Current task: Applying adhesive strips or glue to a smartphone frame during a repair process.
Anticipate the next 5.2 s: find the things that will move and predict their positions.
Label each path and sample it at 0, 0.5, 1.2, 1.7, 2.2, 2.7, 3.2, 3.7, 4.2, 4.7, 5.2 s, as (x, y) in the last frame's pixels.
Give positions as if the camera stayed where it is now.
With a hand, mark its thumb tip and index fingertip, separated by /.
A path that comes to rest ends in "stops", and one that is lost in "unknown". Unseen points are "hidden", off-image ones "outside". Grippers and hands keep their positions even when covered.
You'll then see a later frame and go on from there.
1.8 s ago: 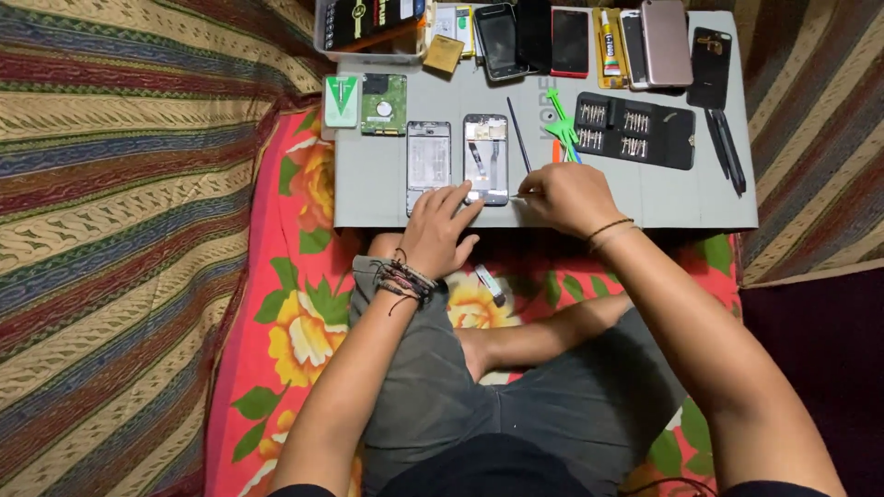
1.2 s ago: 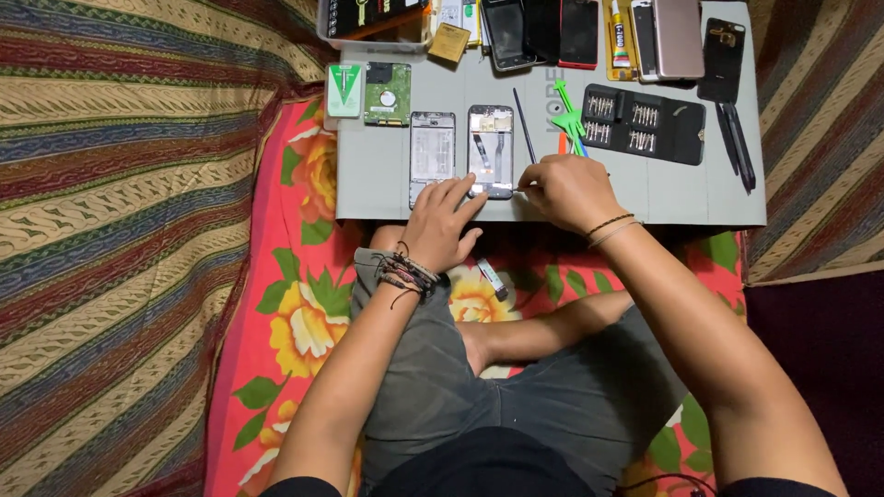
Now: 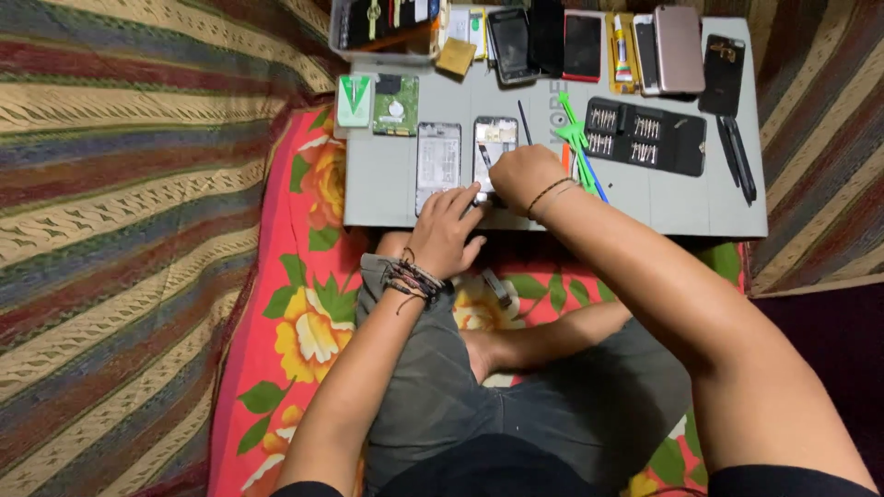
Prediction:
gold precision screwdriver: (495, 192) (531, 189) (526, 149) (535, 163) (540, 191) (581, 223) (659, 161) (704, 137) (660, 237) (598, 102) (571, 139)
left hand: (482, 238)/(480, 211) (480, 241)/(486, 203) (493, 239)/(496, 200) (475, 242)/(473, 201) (468, 260)/(469, 220) (534, 186)/(554, 168) (700, 127)/(671, 56) (736, 206)/(713, 151) (667, 215)/(650, 137) (534, 175)/(528, 139) (542, 226)/(523, 174)
right hand: (517, 180)/(519, 185) (527, 191)/(534, 189) (528, 186)/(521, 172) (536, 189)/(534, 167) (523, 216)/(530, 189) (586, 208)/(587, 181) (637, 200)/(632, 192) (684, 155)/(660, 113) (649, 253)/(649, 221) (597, 90)/(595, 101) (568, 145)/(564, 138)

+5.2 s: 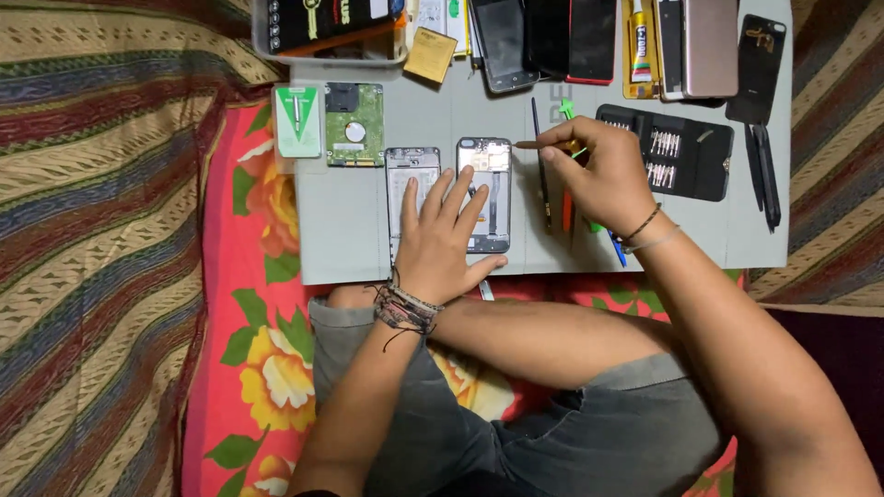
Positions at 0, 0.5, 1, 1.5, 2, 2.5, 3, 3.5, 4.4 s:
gold precision screwdriver: (552, 144) (545, 161) (536, 164) (535, 163) (534, 162) (527, 165) (527, 160) (514, 156) (506, 152)
right hand: (547, 152)/(543, 141) (541, 160)/(543, 159) (531, 161)/(534, 163) (531, 157)/(535, 160) (536, 158)/(537, 160) (526, 153)/(550, 160) (530, 144)/(555, 159) (521, 153)/(546, 148) (510, 151)/(508, 141)

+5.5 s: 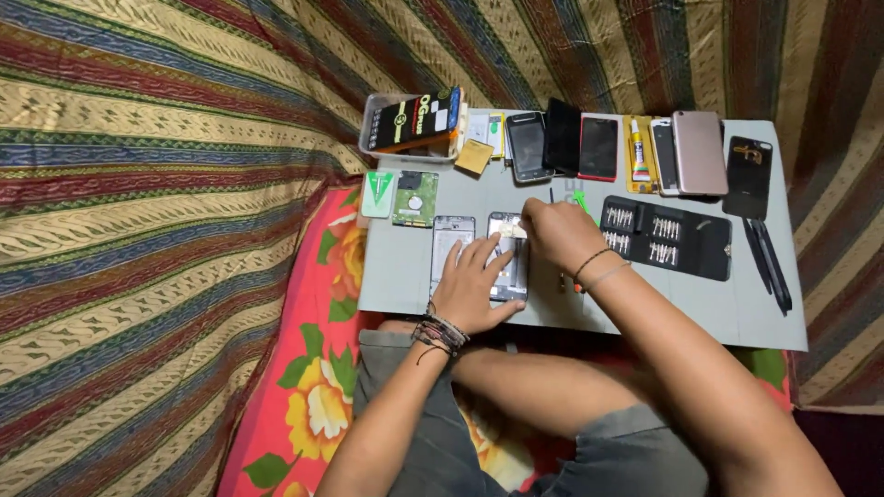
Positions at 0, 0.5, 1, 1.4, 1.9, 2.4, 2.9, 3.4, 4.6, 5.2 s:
gold precision screwdriver: (526, 228) (537, 220) (536, 219) (536, 219) (537, 220) (540, 225) (548, 224) (553, 226) (504, 229) (538, 203)
left hand: (525, 303)/(509, 252) (527, 301)/(512, 251) (527, 299)/(512, 249) (527, 299)/(511, 249) (527, 299)/(512, 249) (527, 300)/(511, 250) (528, 299)/(512, 249) (529, 298)/(513, 245) (463, 245)/(457, 229) (458, 244)/(456, 241)
right hand: (533, 229)/(532, 221) (538, 228)/(538, 215) (540, 223)/(537, 211) (538, 218)/(544, 209) (542, 222)/(536, 216) (548, 228)/(539, 219) (551, 226)/(549, 219) (557, 226)/(552, 216) (507, 227)/(507, 218) (539, 203)/(536, 196)

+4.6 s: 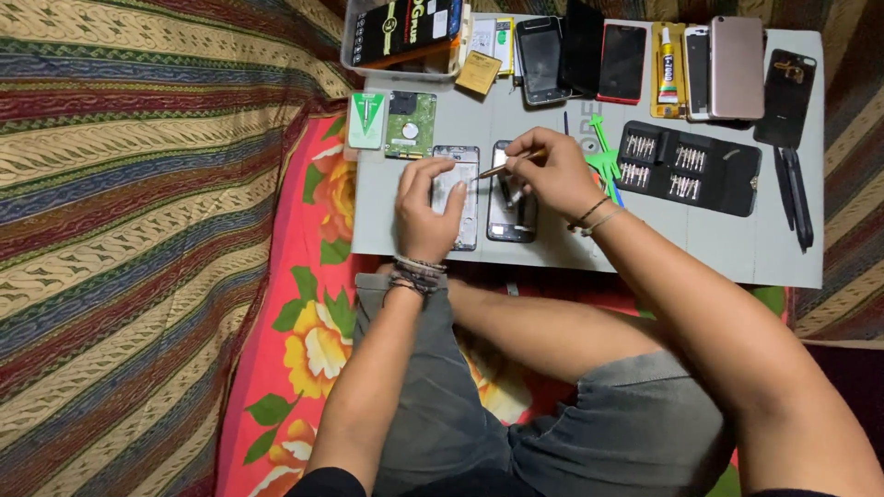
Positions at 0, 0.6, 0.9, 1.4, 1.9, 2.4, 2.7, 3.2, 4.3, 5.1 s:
gold precision screwdriver: (507, 166) (546, 135) (558, 153) (548, 157) (539, 164) (529, 155) (522, 155) (531, 159) (537, 154) (557, 154)
left hand: (463, 185)/(455, 167) (456, 183)/(454, 180) (477, 197)/(485, 189) (520, 227)/(516, 194) (520, 228)/(516, 194) (522, 230)/(513, 199) (520, 230)/(515, 199) (518, 229)/(513, 197) (518, 228)/(513, 193) (519, 209)/(517, 181)
right hand: (511, 163)/(511, 154) (547, 136)/(544, 128) (557, 156)/(551, 136) (549, 161)/(544, 147) (546, 165)/(537, 159) (536, 155)/(529, 141) (528, 153)/(521, 144) (542, 160)/(526, 150) (536, 155)/(534, 142) (559, 152)/(557, 136)

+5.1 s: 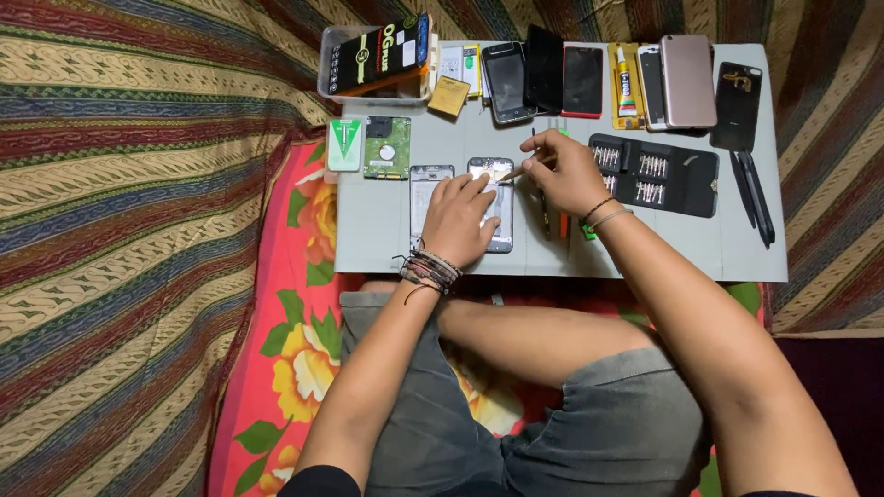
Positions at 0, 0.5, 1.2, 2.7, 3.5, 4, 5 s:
gold precision screwdriver: (528, 166) (524, 168) (479, 178) (559, 162) (558, 171) (555, 165) (496, 171)
left hand: (496, 220)/(492, 193) (486, 196)/(487, 177) (447, 197)/(444, 193) (483, 163)/(487, 165) (414, 173)/(413, 167) (421, 183)/(419, 178) (500, 236)/(487, 201)
right hand: (529, 164)/(526, 149) (527, 162)/(524, 147) (478, 172)/(475, 156) (580, 137)/(568, 110) (577, 145)/(564, 121) (576, 139)/(559, 121) (498, 154)/(492, 150)

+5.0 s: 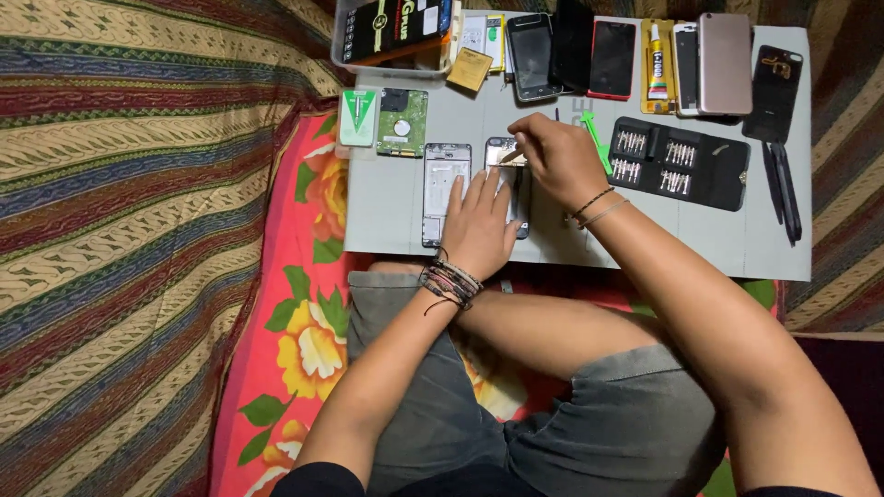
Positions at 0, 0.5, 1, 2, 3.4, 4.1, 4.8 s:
gold precision screwdriver: (518, 153) (507, 152) (503, 152) hidden (525, 140) (517, 144) (500, 149)
left hand: (516, 221)/(505, 184) (517, 223)/(505, 189) (516, 224)/(503, 191) (517, 223)/(506, 188) (516, 221)/(505, 182) (515, 220)/(503, 182) (464, 174)/(461, 167)
right hand: (522, 135)/(515, 130) (512, 134)/(506, 133) (509, 135)/(503, 134) (485, 144)/(490, 133) (533, 140)/(530, 115) (526, 145)/(519, 119) (506, 145)/(504, 121)

